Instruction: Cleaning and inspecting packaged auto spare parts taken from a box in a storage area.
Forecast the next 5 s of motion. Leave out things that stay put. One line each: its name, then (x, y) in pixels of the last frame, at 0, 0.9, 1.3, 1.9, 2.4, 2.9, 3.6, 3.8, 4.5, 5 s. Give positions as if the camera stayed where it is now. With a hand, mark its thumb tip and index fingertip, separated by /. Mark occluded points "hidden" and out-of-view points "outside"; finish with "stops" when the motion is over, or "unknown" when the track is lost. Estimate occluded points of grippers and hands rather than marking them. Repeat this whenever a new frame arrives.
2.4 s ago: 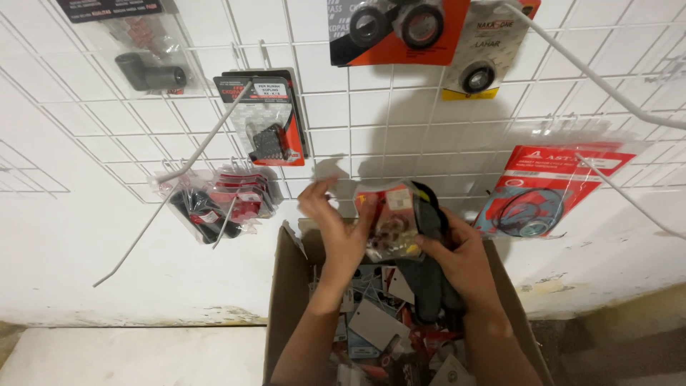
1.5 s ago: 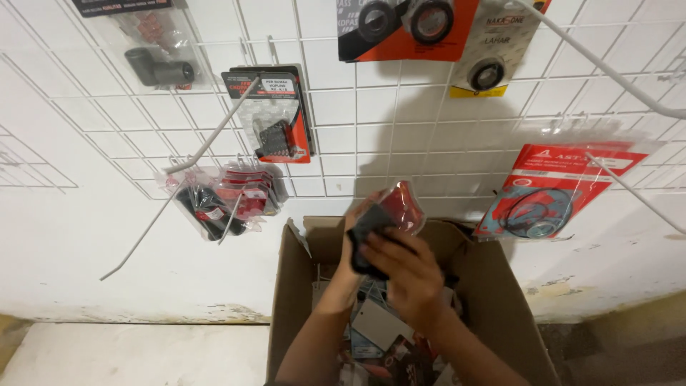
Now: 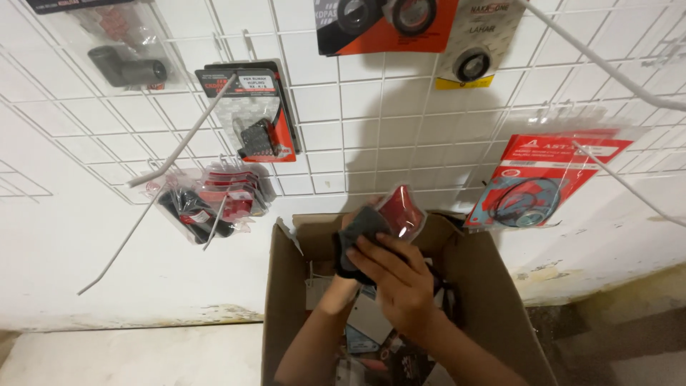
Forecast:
red and clear packet of small metal parts: (391, 218) (357, 220) (347, 216) (355, 210) (355, 207) (368, 222) (367, 231) (386, 203) (361, 219) (367, 211)
dark gray wiping cloth: (360, 242) (399, 209) (385, 220) (369, 243) (358, 248) (402, 209) (389, 213) (368, 217) (400, 211) (382, 232)
left hand: (360, 214)/(376, 222) (362, 193)/(373, 198) (391, 220)/(375, 195) (346, 203)/(357, 189) (341, 192)/(352, 215) (365, 199)/(374, 192) (370, 208)/(382, 197) (374, 215)/(364, 193) (364, 205)/(371, 191) (369, 215)/(365, 186)
right hand: (371, 269)/(353, 251) (422, 230)/(386, 214) (408, 243)/(371, 226) (393, 282)/(360, 252) (382, 283)/(351, 258) (424, 237)/(390, 213) (403, 241)/(388, 226) (386, 253)/(372, 237) (414, 249)/(390, 216) (412, 271)/(376, 240)

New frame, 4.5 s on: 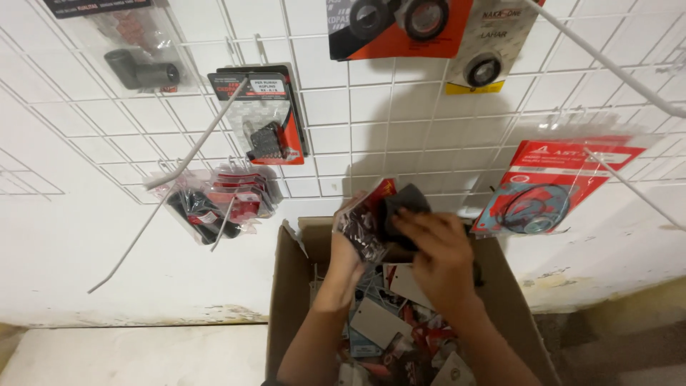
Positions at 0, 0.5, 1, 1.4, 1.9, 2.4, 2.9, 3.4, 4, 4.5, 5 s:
red and clear packet of small metal parts: (367, 220) (372, 212) (401, 218) (405, 219) (406, 219) (409, 209) (380, 239) (385, 234) (358, 221) (401, 212) (377, 213)
dark gray wiping cloth: (406, 212) (388, 233) (368, 248) (373, 240) (372, 242) (385, 224) (393, 211) (408, 197) (397, 221) (371, 240) (386, 227)
left hand: (370, 207)/(377, 192) (374, 216)/(371, 188) (365, 209)/(379, 202) (378, 207)/(391, 199) (388, 222)/(384, 201) (386, 228)/(376, 204) (349, 202)/(369, 205) (370, 206)/(381, 196) (361, 202)/(372, 198) (375, 224)/(378, 196) (374, 212)/(373, 194)
right hand: (420, 251)/(397, 218) (417, 273)/(382, 242) (398, 264)/(351, 256) (400, 261)/(364, 245) (383, 271)/(365, 250) (406, 256)/(382, 235) (419, 229)/(382, 219) (428, 213)/(393, 201) (417, 255)/(394, 229) (390, 274)/(363, 243) (407, 265)/(387, 238)

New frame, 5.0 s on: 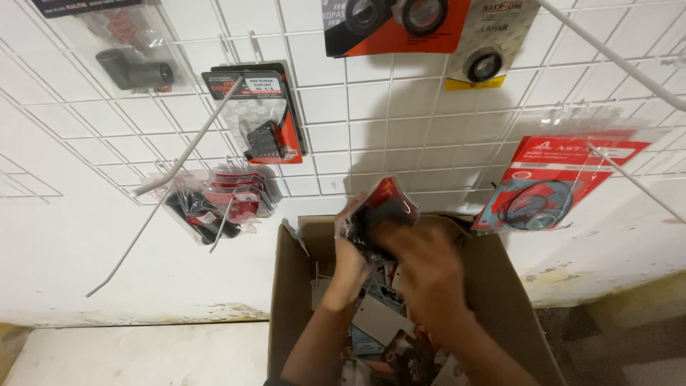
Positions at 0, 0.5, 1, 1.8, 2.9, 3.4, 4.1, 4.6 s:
red and clear packet of small metal parts: (375, 212) (376, 226) (398, 218) (350, 194) (394, 221) (406, 214) (401, 213) (408, 200)
dark gray wiping cloth: (384, 226) (404, 216) (423, 265) (447, 175) (405, 216) (446, 192) (442, 196) (409, 228)
left hand: (371, 211)/(370, 193) (370, 209)/(383, 217) (391, 219)/(396, 193) (323, 184)/(342, 144) (362, 189)/(408, 167) (366, 194)/(398, 178) (360, 187)/(405, 176) (376, 191)/(398, 190)
right hand: (405, 265)/(385, 238) (419, 252)/(399, 214) (400, 260)/(417, 210) (438, 185)/(464, 152) (441, 241)/(397, 223) (464, 218)/(436, 199) (465, 219)/(429, 204) (437, 242)/(405, 241)

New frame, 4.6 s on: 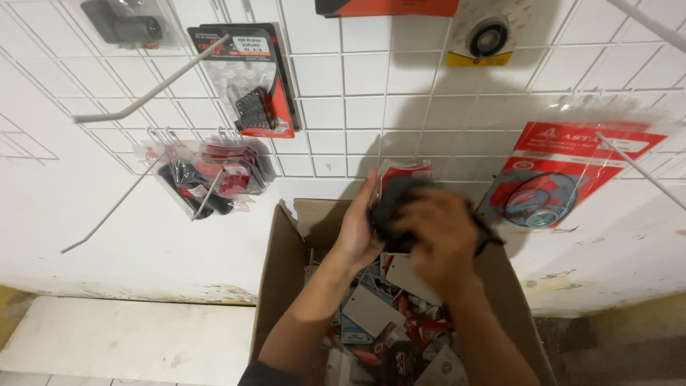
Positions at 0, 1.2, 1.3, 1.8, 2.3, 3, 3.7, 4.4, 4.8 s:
red and clear packet of small metal parts: (402, 184) (380, 184) (389, 182) (380, 183) (382, 186) (407, 185) (397, 223) (407, 227) (411, 231)
dark gray wiping cloth: (399, 211) (386, 239) (386, 223) (390, 239) (409, 229) (403, 212) (407, 202) (421, 192) (423, 194)
left hand: (368, 172)/(394, 175) (333, 158)/(396, 160) (344, 160)/(399, 159) (338, 169)/(368, 160) (333, 159)/(390, 162) (358, 174)/(395, 176) (374, 194)/(406, 218) (388, 189)/(399, 241) (399, 194)/(405, 243)
right hand: (427, 228)/(393, 224) (400, 272)/(371, 253) (402, 252)/(376, 233) (383, 289)/(364, 264) (404, 278)/(394, 245) (414, 238)/(380, 221) (427, 226)/(399, 208) (437, 219)/(409, 193) (442, 218)/(410, 196)

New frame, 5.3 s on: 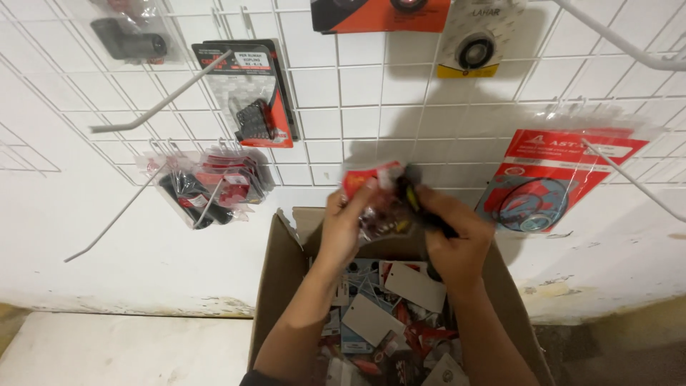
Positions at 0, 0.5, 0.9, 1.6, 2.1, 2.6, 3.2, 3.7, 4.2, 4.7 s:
red and clear packet of small metal parts: (379, 202) (381, 204) (364, 191) (347, 185) (346, 194) (355, 196) (354, 195) (372, 194) (362, 199) (347, 196)
dark gray wiping cloth: (418, 202) (417, 191) (407, 199) (387, 213) (374, 232) (370, 238) (391, 238) (389, 223) (398, 231) (435, 211)
left hand: (376, 171)/(384, 187) (382, 176)/(388, 190) (356, 166)/(363, 177) (316, 176)/(340, 146) (324, 194)/(321, 160) (342, 209)/(339, 172) (315, 208)/(337, 165) (362, 196)/(357, 156) (326, 188)/(353, 155) (300, 177)/(334, 140)
right hand: (431, 210)/(415, 195) (429, 200)/(411, 183) (425, 207)/(401, 201) (402, 245)/(385, 215) (388, 266)/(370, 230) (384, 266)/(368, 239) (410, 241)/(388, 224) (397, 235)/(382, 213) (395, 229)/(404, 198) (442, 199)/(481, 186)

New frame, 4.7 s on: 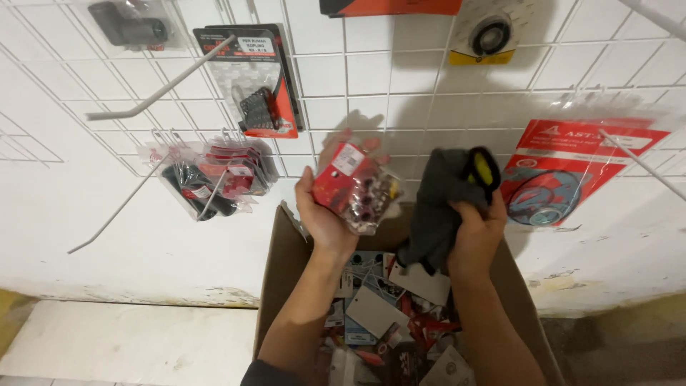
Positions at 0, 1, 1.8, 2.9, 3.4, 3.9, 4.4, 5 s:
red and clear packet of small metal parts: (355, 188) (387, 185) (414, 180) (379, 183) (377, 185) (380, 187) (382, 187) (374, 189)
dark gray wiping cloth: (445, 204) (389, 204) (386, 199) (373, 223) (367, 237) (372, 240) (390, 229) (420, 220)
left hand: (306, 168)/(342, 130) (377, 166)/(405, 143) (382, 185)/(398, 178) (335, 219)/(349, 220) (336, 216)/(349, 220) (339, 215)/(351, 221) (334, 217)/(346, 226) (335, 222)/(346, 234)
right hand: (452, 191)/(493, 177) (421, 223)/(383, 204) (396, 228)/(381, 203) (408, 260)/(370, 232) (392, 272)/(363, 244) (405, 274)/(371, 248) (409, 262)/(378, 242) (444, 259)/(407, 229)

